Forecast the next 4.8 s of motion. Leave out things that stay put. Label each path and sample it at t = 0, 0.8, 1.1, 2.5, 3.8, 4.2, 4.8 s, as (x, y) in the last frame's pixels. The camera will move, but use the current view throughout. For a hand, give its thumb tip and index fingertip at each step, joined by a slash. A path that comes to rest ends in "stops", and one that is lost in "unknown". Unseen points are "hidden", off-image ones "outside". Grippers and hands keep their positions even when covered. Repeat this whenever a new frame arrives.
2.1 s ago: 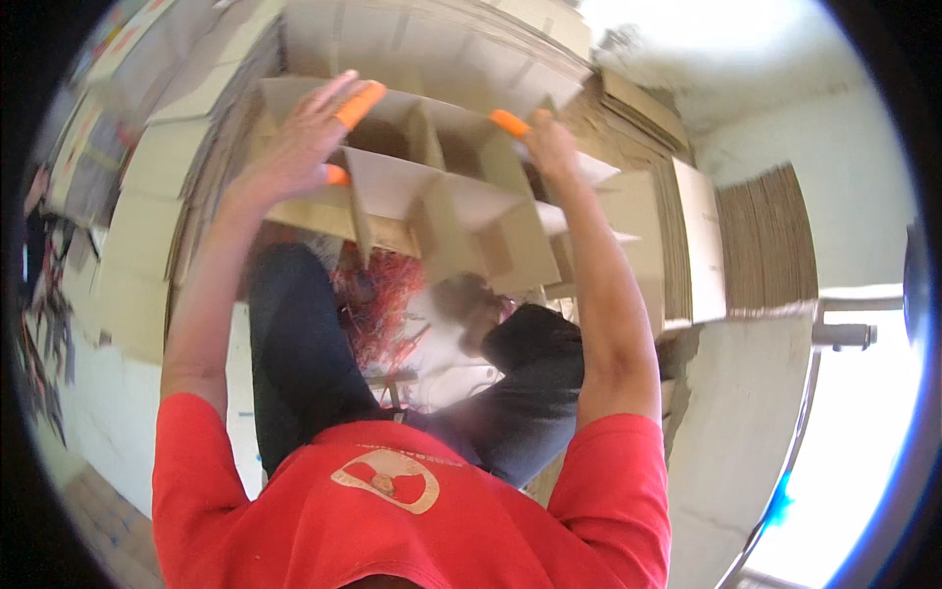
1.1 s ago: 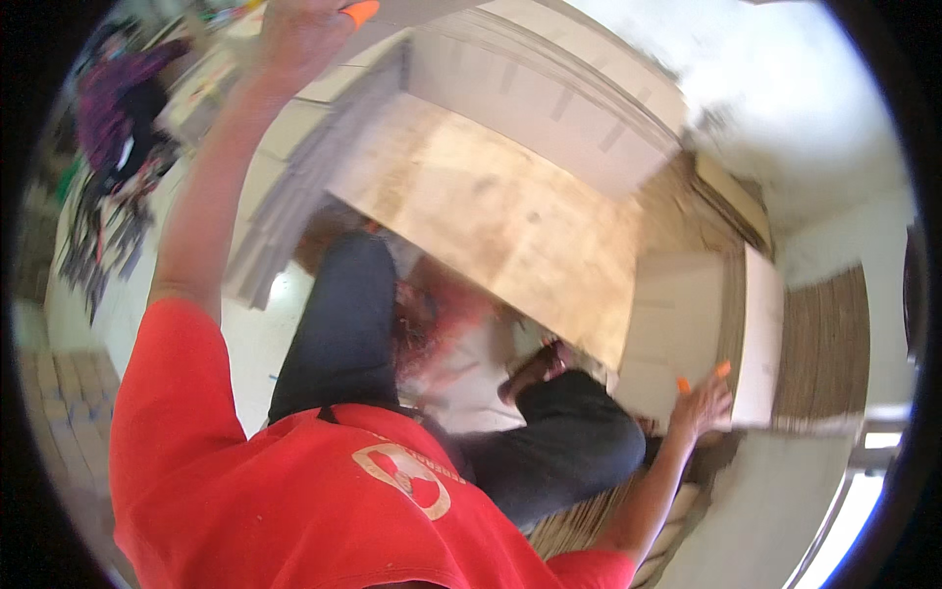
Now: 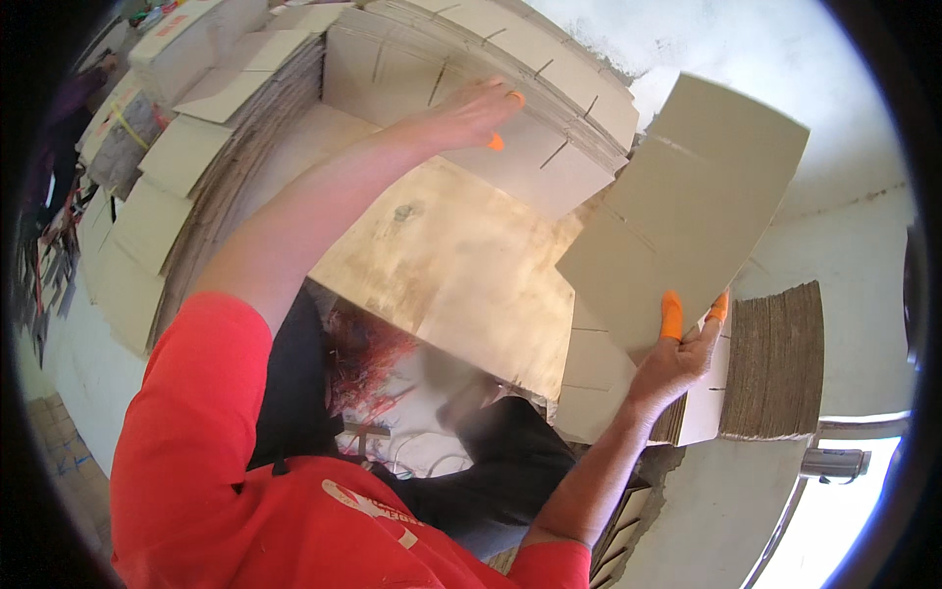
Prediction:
short slotted cardboard sheet: (684, 214) (650, 181) (630, 185) (616, 189) (615, 215) (606, 255) (575, 336)
long slotted cardboard strip: (449, 118) (454, 117) (422, 136) (490, 244) (487, 273) (484, 292) (454, 306)
long slotted cardboard strip: hidden hidden (450, 92) (452, 109) (447, 117) (490, 172) (455, 223)
left hand: (495, 143)/(511, 109) (519, 151)/(531, 153) (518, 162)/(526, 164) (520, 132)/(538, 107) (543, 149)/(552, 149) (564, 189)/(572, 183) (516, 225)/(538, 189)
right hand: (676, 300)/(703, 295) (636, 251)/(679, 238) (630, 255)/(673, 229) (596, 280)/(625, 256) (583, 302)/(636, 263) (597, 345)/(632, 290) (648, 382)/(667, 380)

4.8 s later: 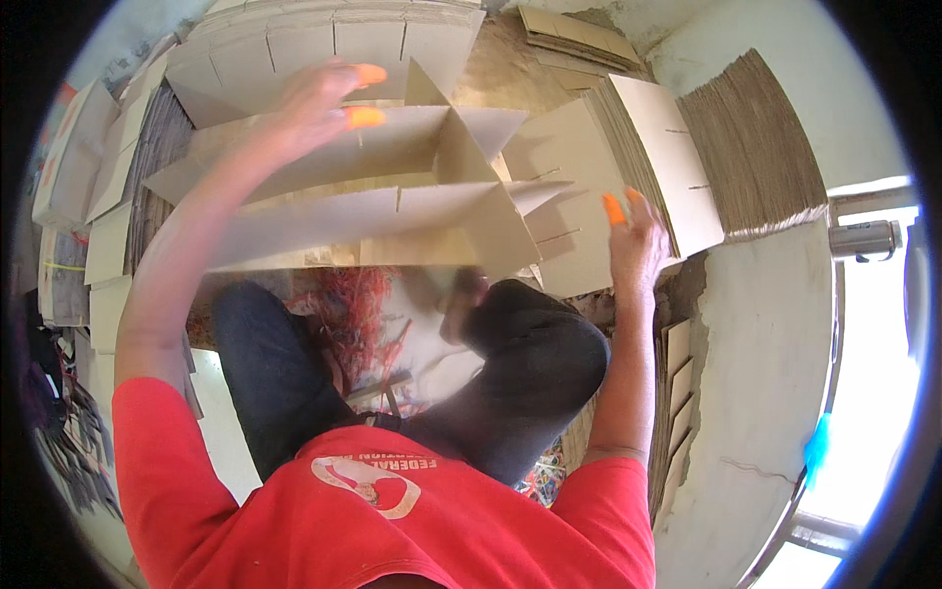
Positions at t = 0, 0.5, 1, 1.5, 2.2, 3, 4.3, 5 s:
long slotted cardboard strip: (346, 147) (346, 147) (346, 147) (346, 147) (346, 147) (300, 161) (321, 145) (340, 147)
short slotted cardboard sheet: (567, 191) (567, 188) (684, 138) (740, 172) (464, 124) (442, 121) (403, 172) (410, 190)
short slotted cardboard sheet: hidden hidden hidden (641, 173) (641, 173) (641, 173) (641, 173) (663, 173)
left hand: (372, 114)/(377, 74) (309, 233)/(309, 196) (325, 217)/(328, 197) (334, 219)/(336, 196) (338, 214)/(337, 200) (315, 126)/(314, 119) (306, 121)/(305, 110) (290, 147)/(287, 125)
right hand: (610, 201)/(632, 191) (607, 245)/(639, 237) (729, 215)/(736, 205) (769, 236)/(774, 233) (561, 157)/(578, 87) (535, 167)/(547, 101) (454, 222)/(435, 173) (695, 235)/(709, 230)

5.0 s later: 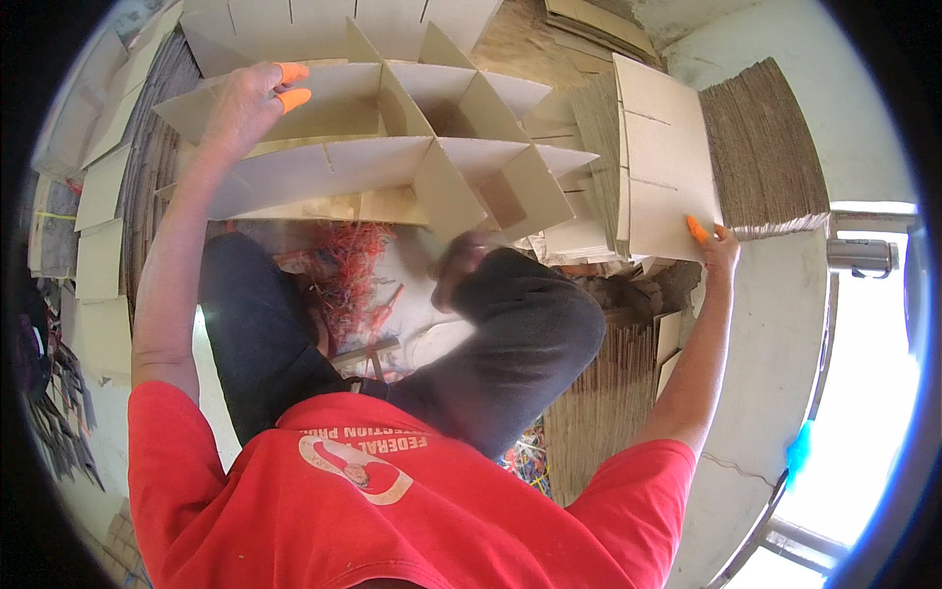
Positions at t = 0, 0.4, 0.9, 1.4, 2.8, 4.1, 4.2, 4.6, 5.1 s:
long slotted cardboard strip: (368, 165) (368, 165) (347, 162) (343, 167) (327, 163) (347, 155) stops
short slotted cardboard sheet: (665, 159) (733, 171) (446, 68) (298, 100) (301, 123) (328, 141) stops
short slotted cardboard sheet: hidden hidden hidden hidden hidden (585, 150) (585, 150) (585, 150) (688, 93)
left hand: (301, 92)/(300, 71) (294, 103)/(289, 85) (291, 167)/(295, 140) (300, 157)/(304, 141) (294, 145)/(301, 133) (236, 99)/(231, 62) (234, 114)/(227, 79) (241, 130)/(236, 95) (224, 143)/(210, 112)
right hand: (692, 222)/(706, 220) (750, 247)/(755, 244) (582, 112)/(609, 44) (426, 95)/(415, 19) (365, 148)/(345, 96) (615, 186)/(651, 162) (607, 205)/(650, 181) (594, 218)/(627, 182) (694, 170)/(719, 184)

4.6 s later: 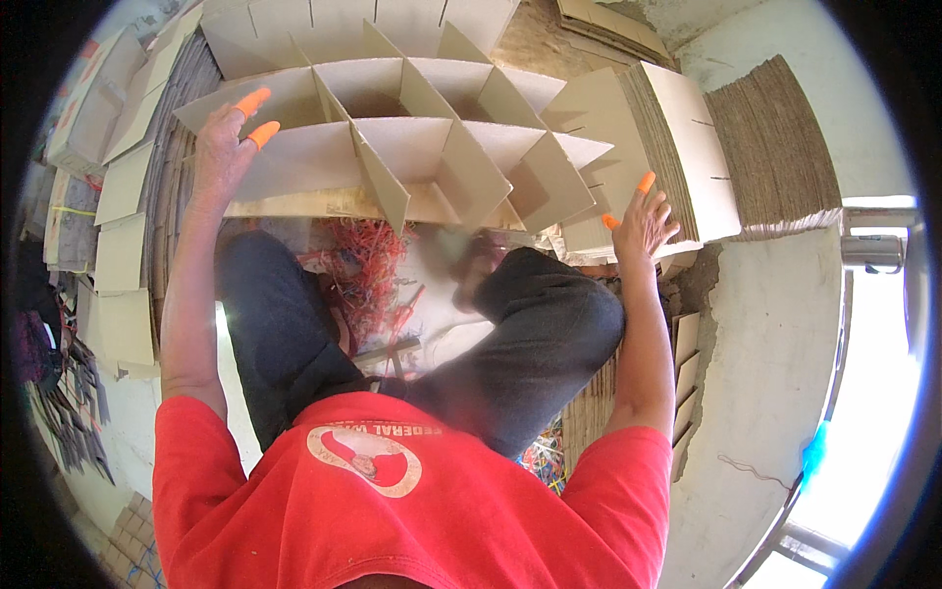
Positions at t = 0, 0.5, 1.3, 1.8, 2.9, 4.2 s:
long slotted cardboard strip: (380, 152) (380, 152) (294, 166) (289, 172) (350, 147) hidden
long slotted cardboard strip: (365, 85) (365, 85) (365, 85) (237, 102) (340, 84) hidden
short slotted cardboard sheet: (606, 150) (707, 93) (251, 87) (252, 104) (290, 161) hidden
left hand: (270, 125)/(265, 91) (252, 137)/(239, 106) (246, 152)/(244, 141) (250, 148)/(247, 136) (274, 148)/(284, 69) unknown
right hand: (617, 220)/(649, 185) (714, 171)/(739, 185) (314, 73)/outside (300, 93)/(284, 30) (435, 60)/(474, 23) (637, 227)/(649, 233)

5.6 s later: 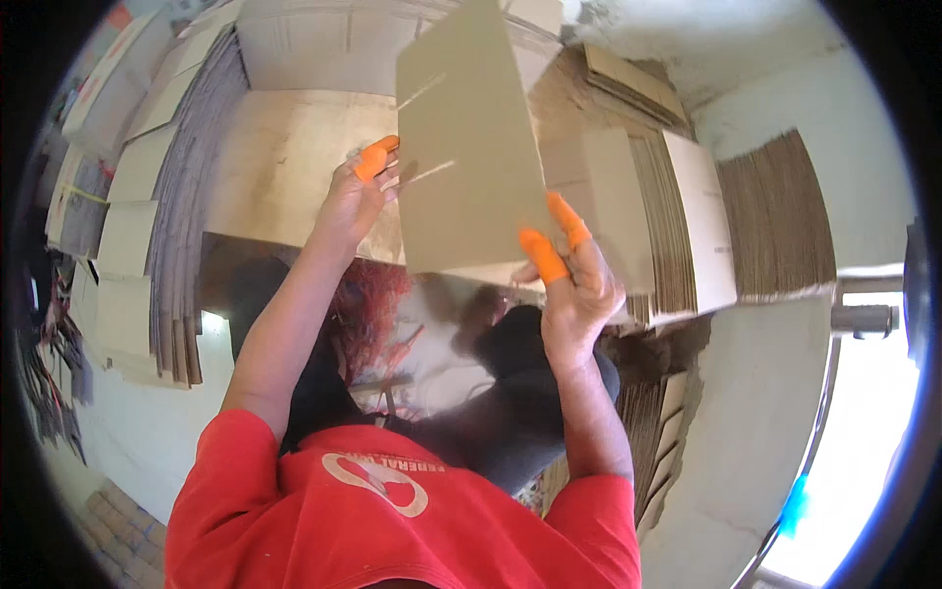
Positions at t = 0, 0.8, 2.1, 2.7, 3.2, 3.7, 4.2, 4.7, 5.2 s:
short slotted cardboard sheet: (468, 147) (600, 79) (551, 78) (569, 80) (571, 70) (566, 73) (553, 98) (579, 132) (578, 156)
long slotted cardboard strip: (361, 52) (377, 41) (374, 102) (426, 119) (439, 139) (437, 153) (437, 168) (444, 184) (478, 217)
long slotted cardboard strip: hidden hidden (387, 48) (387, 48) (382, 49) (385, 49) (381, 51) (416, 66) (488, 119)
left hand: (380, 152)/(396, 140) (457, 50)/(466, 27) (487, 123)/(492, 116) (524, 137)/(515, 109) (454, 42)/(462, 31) (455, 45)/(454, 43) (483, 51)/(489, 50) (542, 88)/(546, 82) (523, 98)/(519, 86)
right hand: (535, 248)/(555, 208) (589, 146)/(612, 136) (555, 148)/(577, 94) (548, 158)/(586, 116) (567, 167)/(593, 116) (552, 168)/(594, 115) (567, 178)/(579, 124) (583, 200)/(595, 141) (624, 244)/(625, 162)

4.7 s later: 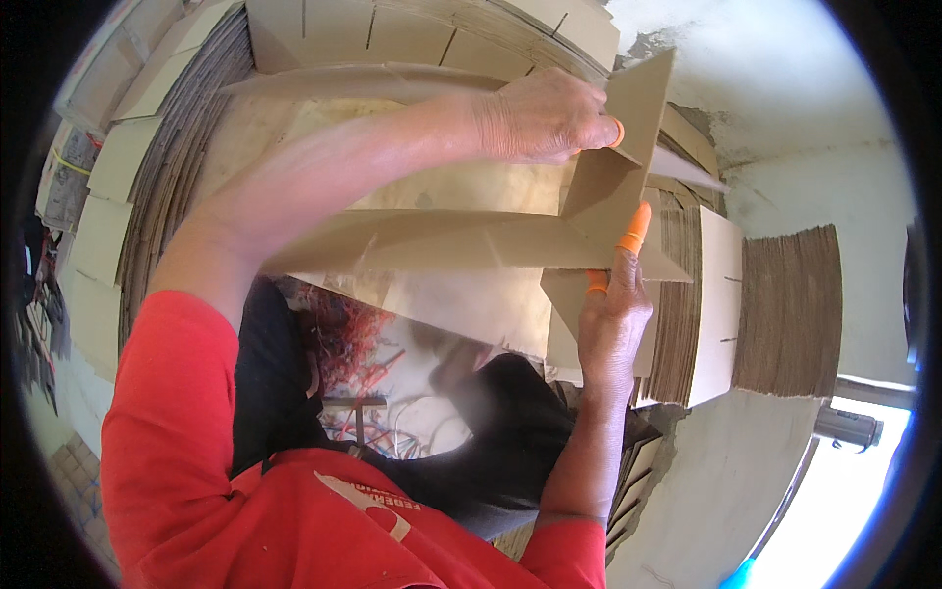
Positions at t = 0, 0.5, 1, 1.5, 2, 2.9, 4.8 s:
short slotted cardboard sheet: (611, 191) (606, 229) (537, 259) (537, 259) (537, 259) (537, 259) hidden
long slotted cardboard strip: (442, 240) (470, 293) (405, 273) (405, 273) (405, 273) (405, 273) (361, 270)
long slotted cardboard strip: (427, 88) (508, 187) (406, 205) stops
long slotted cardboard strip: (412, 37) (412, 37) (412, 37) (412, 37) (391, 99) (397, 104) (397, 104)
short slotted cardboard sheet: hidden hidden (622, 295) (633, 281) (637, 280) (665, 279) (577, 282)
left hand: (581, 136)/(587, 130) (556, 152)/(554, 136) (446, 187)/(470, 146) (376, 235)/(379, 175) (417, 89)/(413, 85) (434, 121)/(459, 84) (412, 264)/(413, 259)
right hand: (599, 277)/(629, 216) (634, 348)/(662, 264) (643, 381)/(649, 365) (636, 355)/(643, 346) (672, 359)/(697, 358) (699, 377)/(701, 361) (632, 376)/(710, 312)

